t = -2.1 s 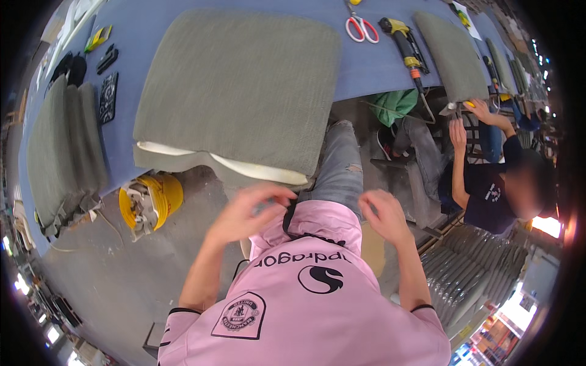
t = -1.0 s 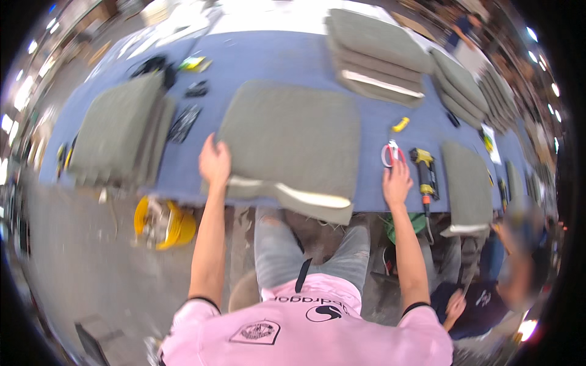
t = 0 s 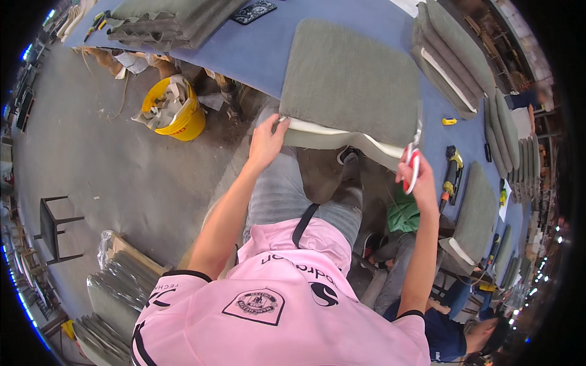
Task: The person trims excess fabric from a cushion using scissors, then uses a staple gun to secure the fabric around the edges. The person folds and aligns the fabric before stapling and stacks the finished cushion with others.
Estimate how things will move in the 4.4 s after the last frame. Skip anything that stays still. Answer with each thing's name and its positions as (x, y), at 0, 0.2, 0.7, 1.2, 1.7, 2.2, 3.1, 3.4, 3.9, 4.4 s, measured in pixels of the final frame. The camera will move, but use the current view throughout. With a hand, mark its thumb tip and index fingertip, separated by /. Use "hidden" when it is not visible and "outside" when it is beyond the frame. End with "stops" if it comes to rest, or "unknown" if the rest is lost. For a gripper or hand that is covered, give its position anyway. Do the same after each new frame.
red and white scissors: (412, 160) (350, 160) (323, 142) (333, 173) (293, 173) (293, 168) (292, 172) (291, 168) (291, 170) (290, 193)
left hand: (286, 119)/(278, 118) (284, 126)/(283, 132) (283, 130)/(283, 135) (276, 127)/(273, 126) (272, 128)/(270, 129) (271, 127)/(269, 128) (274, 123)/(272, 124) (272, 124)/(270, 126) (264, 123)/(263, 124) (272, 140)/(265, 149)
right hand: (398, 164)/(400, 162) (339, 175)/(359, 165) (313, 153)/(340, 151) (321, 184)/(343, 185) (283, 167)/(289, 192) (283, 162)/(288, 189) (282, 168)/(289, 192) (281, 164)/(288, 187) (278, 170)/(290, 190) (283, 189)/(279, 212)

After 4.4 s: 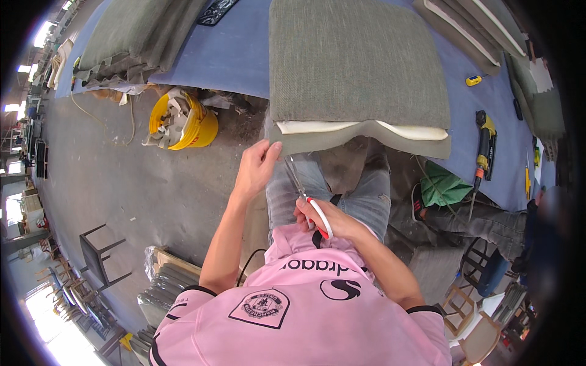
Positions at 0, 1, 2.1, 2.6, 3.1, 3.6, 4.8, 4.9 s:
grey-green fabric seat cushion: (357, 71) (357, 71) (357, 70) (357, 67) (354, 68) (354, 69) (364, 100) (364, 100)
red and white scissors: (307, 199) (291, 184) (295, 167) (298, 159) (306, 150) (301, 152) (398, 277) (396, 279)
left hand: (276, 145)/(273, 155) (251, 137)/(258, 126) (267, 127)/(263, 126) (269, 126)/(268, 127) (269, 127)/(270, 129) (269, 127)/(270, 129) (197, 131)/(191, 125) (196, 129)/(192, 126)
right hand: (297, 198)/(300, 218) (285, 183)/(285, 211) (285, 168)/(296, 187) (287, 166)/(297, 171) (301, 162)/(305, 153) (294, 160)/(297, 157) (390, 272)/(394, 277) (387, 274)/(390, 281)

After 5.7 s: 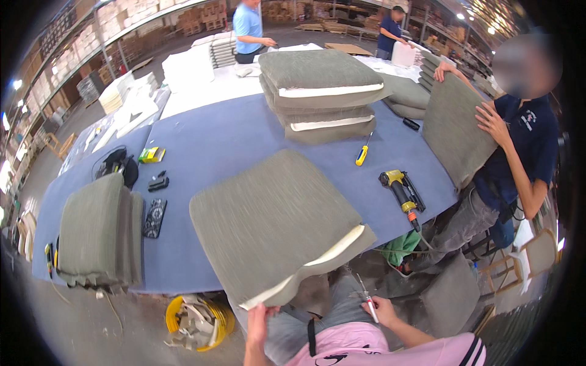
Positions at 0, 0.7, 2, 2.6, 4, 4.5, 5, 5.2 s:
grey-green fabric seat cushion: (275, 227) (286, 229) (283, 225) (283, 225) (276, 246) (274, 245) stops
red and white scissors: (369, 300) (370, 301) (329, 295) (332, 295) (331, 324) (327, 328) (347, 304) (347, 299)
left hand: (260, 301)/(270, 298) (300, 281)/(295, 284) (331, 266)/(322, 273) (332, 268)/(324, 276) (307, 317)/(298, 322) (313, 316)/(304, 321) (318, 315)/(310, 321) (320, 315)/(312, 321)
right hand: (363, 307)/(371, 309) (368, 299)/(352, 306) (330, 287)/(315, 304) (333, 288)/(318, 303) (328, 330)/(331, 337) (321, 331)/(322, 339) (343, 312)/(355, 310) (343, 310)/(354, 305)

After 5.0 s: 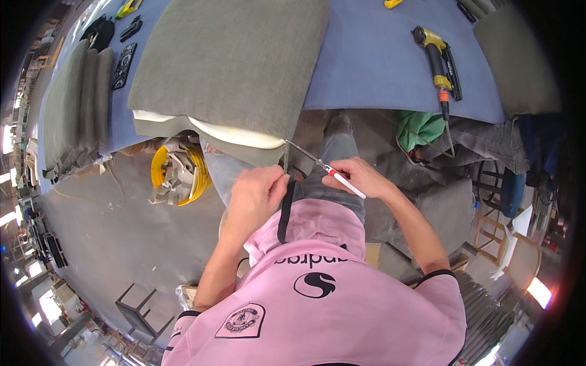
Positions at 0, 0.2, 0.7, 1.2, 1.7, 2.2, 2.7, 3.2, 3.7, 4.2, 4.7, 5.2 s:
grey-green fabric seat cushion: (231, 69) (229, 68) (229, 71) (226, 63) (255, 49) (253, 46) (254, 45) (255, 44) (256, 42) (257, 42) (255, 44) (251, 42)
red and white scissors: (331, 171) (332, 165) (325, 186) (343, 183) (337, 172) (316, 152) (312, 149) (338, 170) (348, 166) (331, 161) (360, 143) (373, 138)
left hand: (285, 178)/(273, 183) (288, 177)/(276, 185) (258, 157)/(260, 156) (283, 131)/(282, 144) (324, 125)/(324, 112) (322, 115)/(324, 111) (322, 116)/(325, 113) (327, 111)/(335, 100) (328, 102)/(335, 101) (316, 108)/(320, 106) (317, 114)/(322, 108) (318, 113)/(322, 107)
right hand: (322, 181)/(338, 183) (323, 178)/(339, 176) (316, 198)/(328, 201) (331, 192)/(338, 200) (327, 183)/(331, 183) (310, 160)/(314, 168) (306, 155)/(307, 163) (330, 177)/(330, 187) (343, 175)/(340, 184) (330, 166)/(329, 179) (358, 155)/(371, 155) (376, 154)/(389, 149)

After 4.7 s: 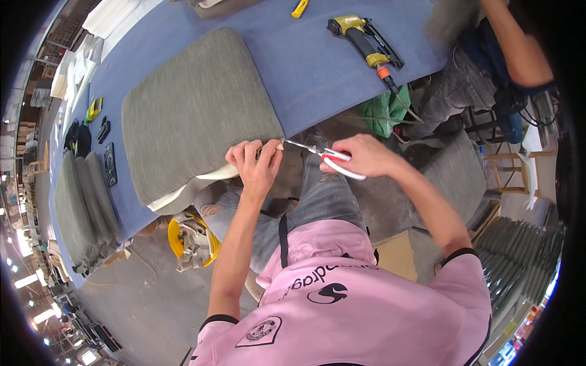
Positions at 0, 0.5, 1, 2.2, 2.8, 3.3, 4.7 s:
grey-green fabric seat cushion: (199, 114) (195, 115) (189, 121) (180, 118) (120, 106) (152, 74) (139, 113)
red and white scissors: (328, 156) (337, 146) (348, 78) (324, 48) stops
left hand: (276, 149)/(275, 143) (276, 149)/(275, 143) (268, 205)/(263, 201) (188, 189)/(183, 179) (243, 188)/(234, 169) (207, 37)/(196, 0) (206, 47)/(159, 63)
right hand: (323, 170)/(340, 163) (338, 162)/(353, 150) (345, 85)/(355, 74) (345, 162)/(341, 124) (207, 64)/outside (243, 44)/outside (243, 68)/(237, 37)

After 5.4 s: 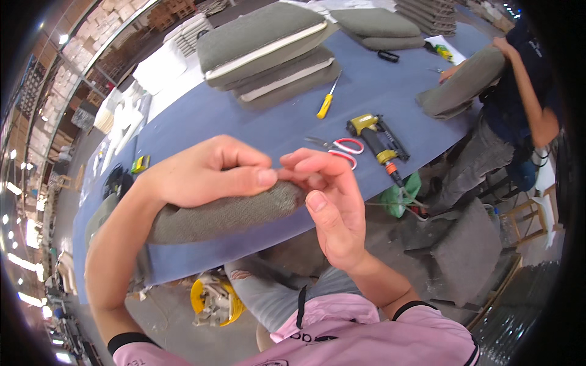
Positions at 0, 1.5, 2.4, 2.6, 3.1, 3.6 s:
grey-green fabric seat cushion: (215, 209) (212, 169) (213, 175) (218, 176) (220, 210) (262, 226)
yellow-handled screwdriver: (326, 103) (490, 123) (223, 92) outside (392, 127) (428, 260)
left hand: (273, 179)/(230, 193) (288, 110)/(275, 133) (289, 108)/(301, 132) (293, 113)/(301, 137) (288, 180)/(262, 195) (328, 232)/(313, 232)
right hand: (305, 194)/(298, 158) (507, 137)/(472, 102) outside/(246, 8) outside (366, 126)/(368, 108) (423, 270)/(424, 267)

